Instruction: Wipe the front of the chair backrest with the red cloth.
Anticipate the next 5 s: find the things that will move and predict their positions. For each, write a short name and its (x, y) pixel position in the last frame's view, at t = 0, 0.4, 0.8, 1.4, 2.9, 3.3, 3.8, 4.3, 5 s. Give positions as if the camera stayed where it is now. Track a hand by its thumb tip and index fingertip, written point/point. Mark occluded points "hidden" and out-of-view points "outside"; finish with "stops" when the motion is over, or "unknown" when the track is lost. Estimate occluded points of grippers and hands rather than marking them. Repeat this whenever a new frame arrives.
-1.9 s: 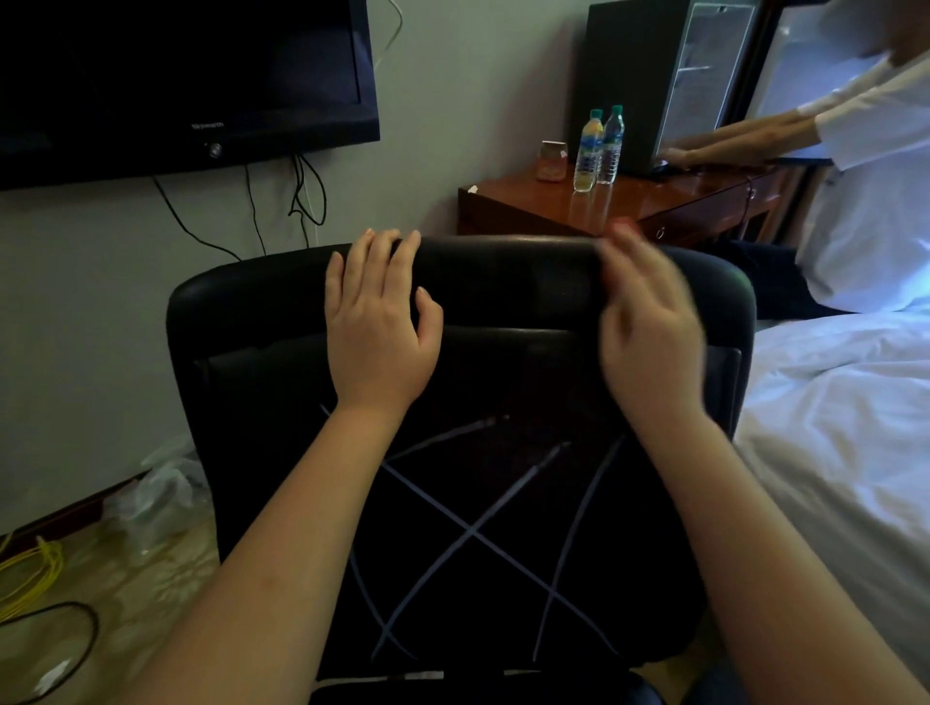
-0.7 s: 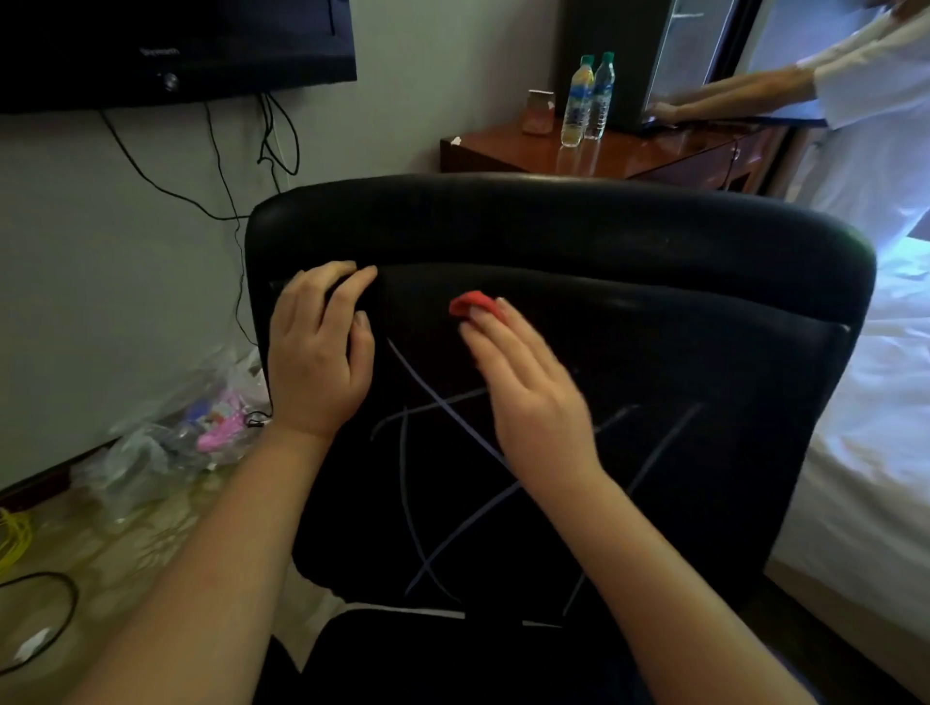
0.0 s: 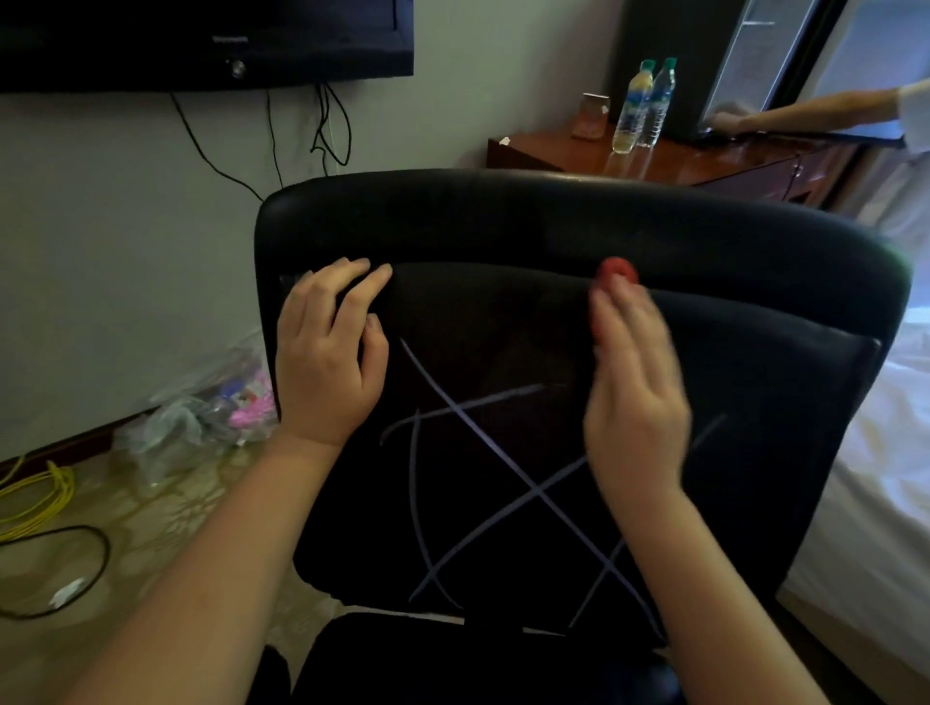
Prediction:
red cloth: (615, 276) (402, 277) (537, 259) (477, 244) (409, 276) (395, 328) (375, 292) (470, 269) (524, 297)
left hand: (362, 305)/(372, 263) (348, 308)/(361, 263) (351, 305)/(355, 266) (307, 327)/(295, 266) (284, 300)/(271, 244) (314, 307)/(317, 250) (317, 308)/(315, 253) (321, 313)/(325, 255) (425, 288)/(440, 254)
right hand: (612, 344)/(612, 297) (418, 331)/(409, 293) (537, 320)/(529, 280) (472, 309)/(456, 267) (449, 322)/(424, 296) (419, 381)/(391, 355) (383, 370)/(360, 321) (457, 350)/(445, 299) (545, 370)/(521, 326)

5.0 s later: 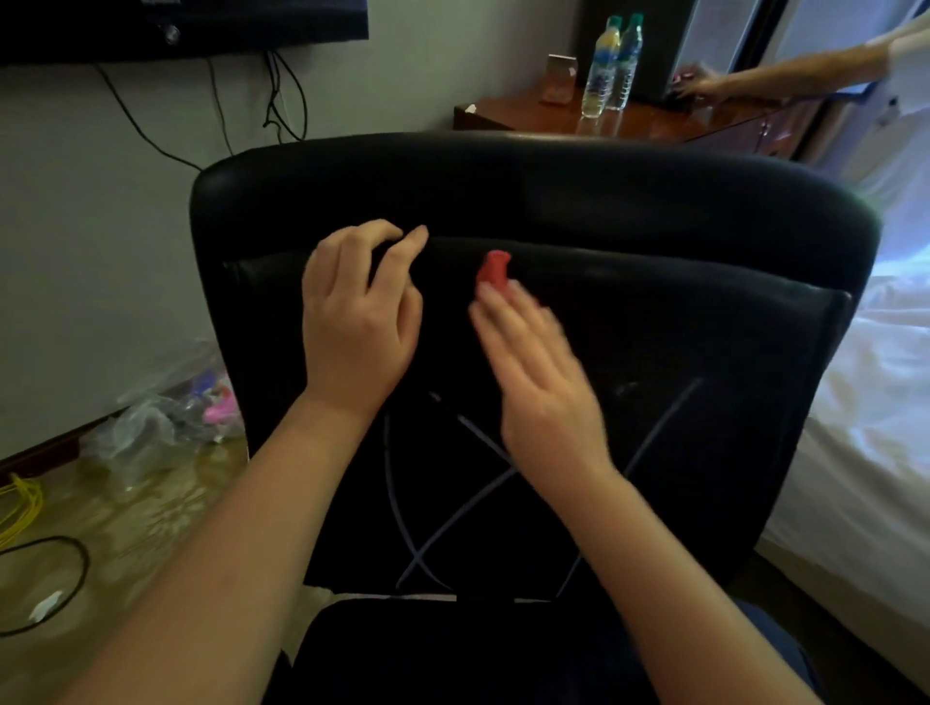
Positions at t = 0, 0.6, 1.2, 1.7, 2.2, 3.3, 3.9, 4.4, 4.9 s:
red cloth: (496, 270) (512, 289) (582, 281) (681, 347) (677, 318) (694, 293) (710, 286) (763, 254) (760, 309)
left hand: (390, 266)/(404, 228) (383, 268)/(399, 230) (498, 245)/(497, 233) (476, 248)/(478, 234) (479, 249)/(483, 234) (558, 262)/(556, 242) (582, 278)/(574, 243) (585, 280)/(579, 243) (590, 279)/(581, 240)
right hand: (521, 346)/(494, 301) (539, 363)/(510, 321) (595, 356)/(585, 295) (685, 380)/(655, 348) (683, 352)/(643, 326) (719, 340)/(678, 309) (744, 351)/(725, 312) (781, 301)/(793, 249) (771, 354)/(774, 314)

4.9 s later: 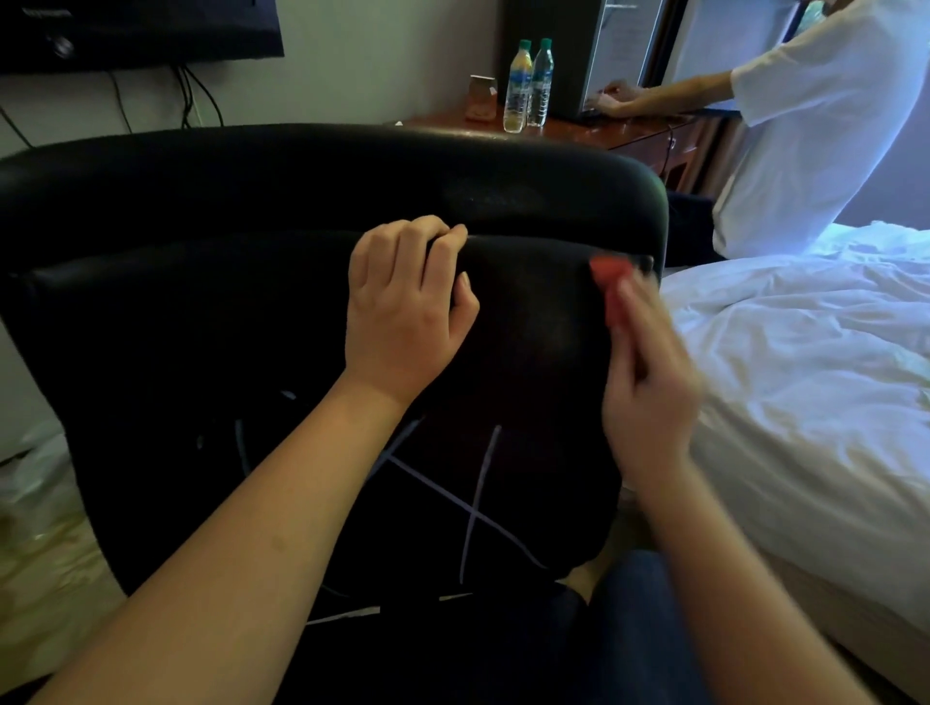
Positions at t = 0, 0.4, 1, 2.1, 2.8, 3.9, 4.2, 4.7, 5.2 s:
red cloth: (612, 283) (536, 437) (540, 405) (584, 318) (568, 366) (620, 278) (563, 496) (618, 353) (644, 326)
right hand: (625, 324)/(623, 287) (544, 469)/(519, 442) (546, 441)/(522, 416) (617, 367)/(591, 326) (599, 406)/(559, 368) (677, 314)/(641, 277) (594, 511)/(564, 491) (637, 396)/(629, 353) (635, 339)/(642, 287)

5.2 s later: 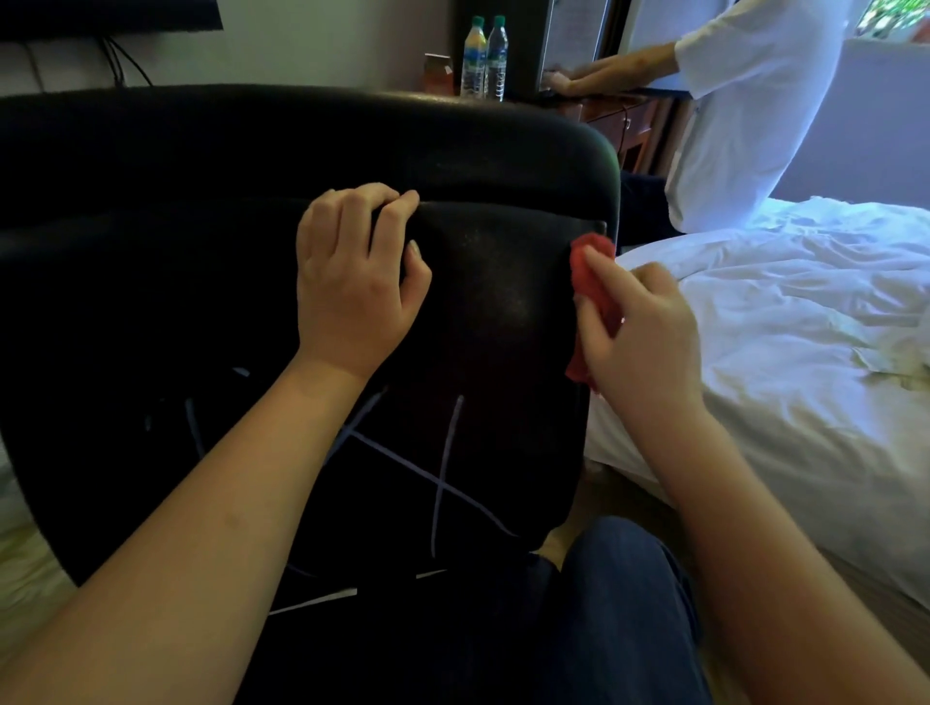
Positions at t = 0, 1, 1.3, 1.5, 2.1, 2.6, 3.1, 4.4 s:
red cloth: (593, 288) (590, 394) (588, 304) (584, 425) (515, 499) (525, 404) (509, 345) (546, 339)
left hand: (402, 233)/(396, 193) (400, 233)/(396, 194) (399, 233)/(395, 194) (398, 233)/(392, 192) (399, 231)/(393, 191) (400, 233)/(397, 193) (401, 236)/(397, 194) (416, 311)/(404, 240)
right hand: (585, 300)/(589, 249) (586, 413)/(584, 381) (581, 326)/(582, 289) (572, 438)/(570, 413) (529, 505)/(487, 497) (527, 420)/(496, 404) (497, 359)/(468, 345) (582, 361)/(546, 330)

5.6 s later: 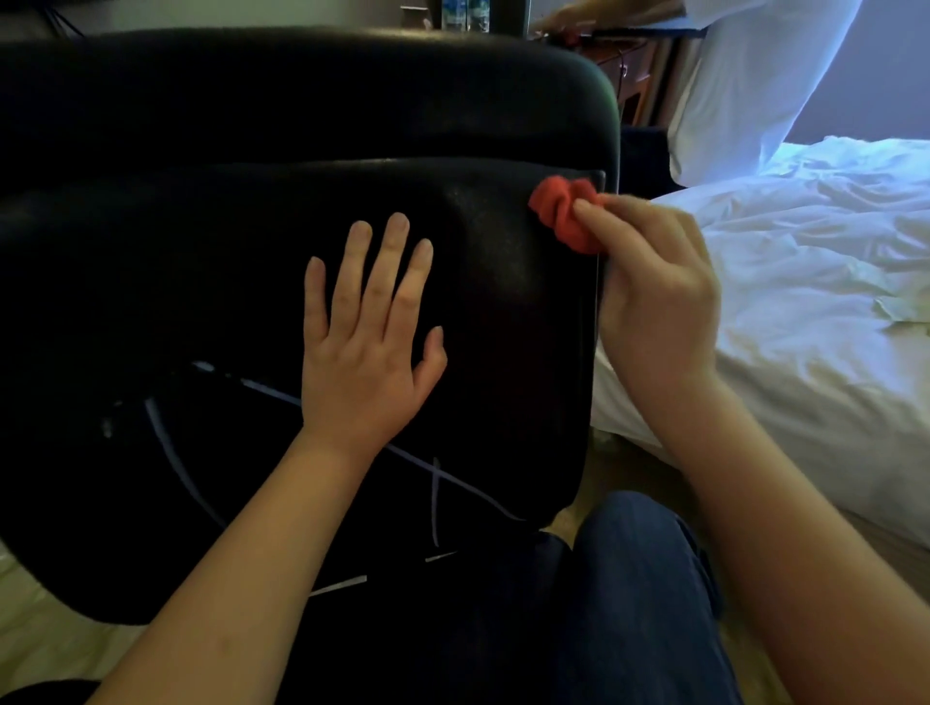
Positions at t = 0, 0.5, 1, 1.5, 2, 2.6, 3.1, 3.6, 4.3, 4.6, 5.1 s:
red cloth: (570, 212) (613, 269) (581, 435) (587, 463) (586, 480) (500, 540) (425, 556) (476, 536) (543, 484) (502, 501) (506, 526)
left hand: (426, 315)/(408, 237) (426, 313)/(409, 236) (427, 314)/(408, 237) (416, 316)/(399, 245) (458, 487)/(449, 424) (413, 564)/(407, 503) (397, 632)/(396, 564) (400, 637)/(394, 573) (378, 626)/(367, 576) stops
right hand: (623, 232)/(599, 205) (623, 294)/(623, 237) (583, 466)/(572, 429) (591, 478)/(585, 440) (585, 512)/(576, 492) (493, 559)/(494, 541) (445, 570)/(430, 557) (489, 551)/(475, 541) (567, 514)/(549, 498) (544, 512)/(515, 502) (504, 523)/(513, 516)

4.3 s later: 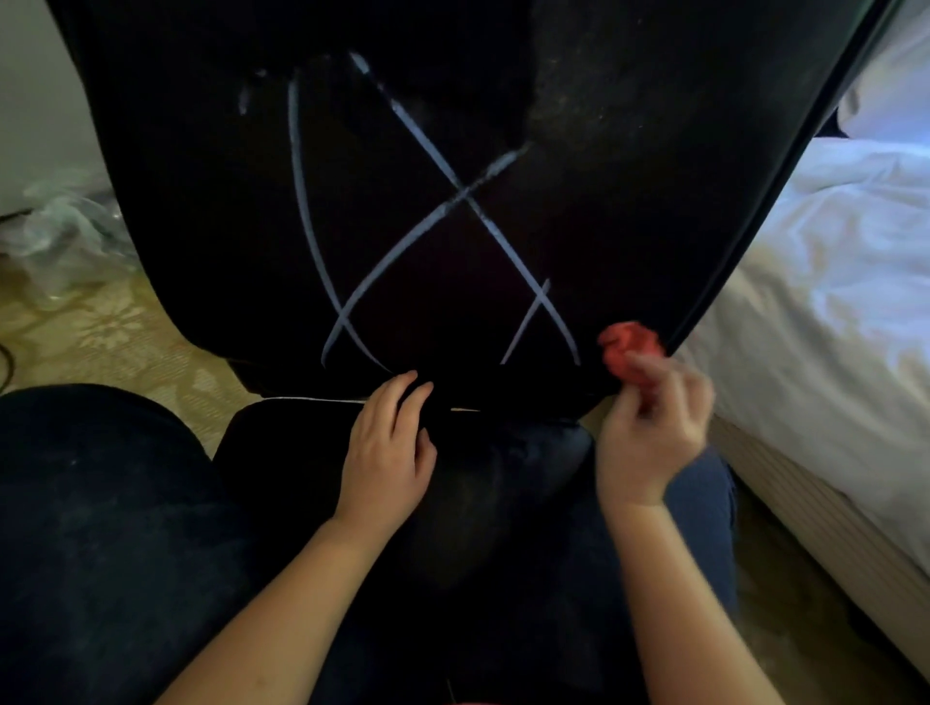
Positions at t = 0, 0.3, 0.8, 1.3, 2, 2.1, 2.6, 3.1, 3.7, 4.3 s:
red cloth: (631, 353) (588, 352) (577, 382) (558, 382) (545, 376) (553, 358) (533, 389) (597, 227) (556, 246) (558, 288)
right hand: (643, 388)/(633, 366) (628, 375)/(605, 355) (574, 379)/(587, 374) (562, 383)/(570, 381) (544, 380)/(548, 370) (557, 357)/(561, 341) (536, 392)/(537, 377) (610, 252)/(612, 214) (568, 283)/(557, 227) (572, 323)/(564, 263)

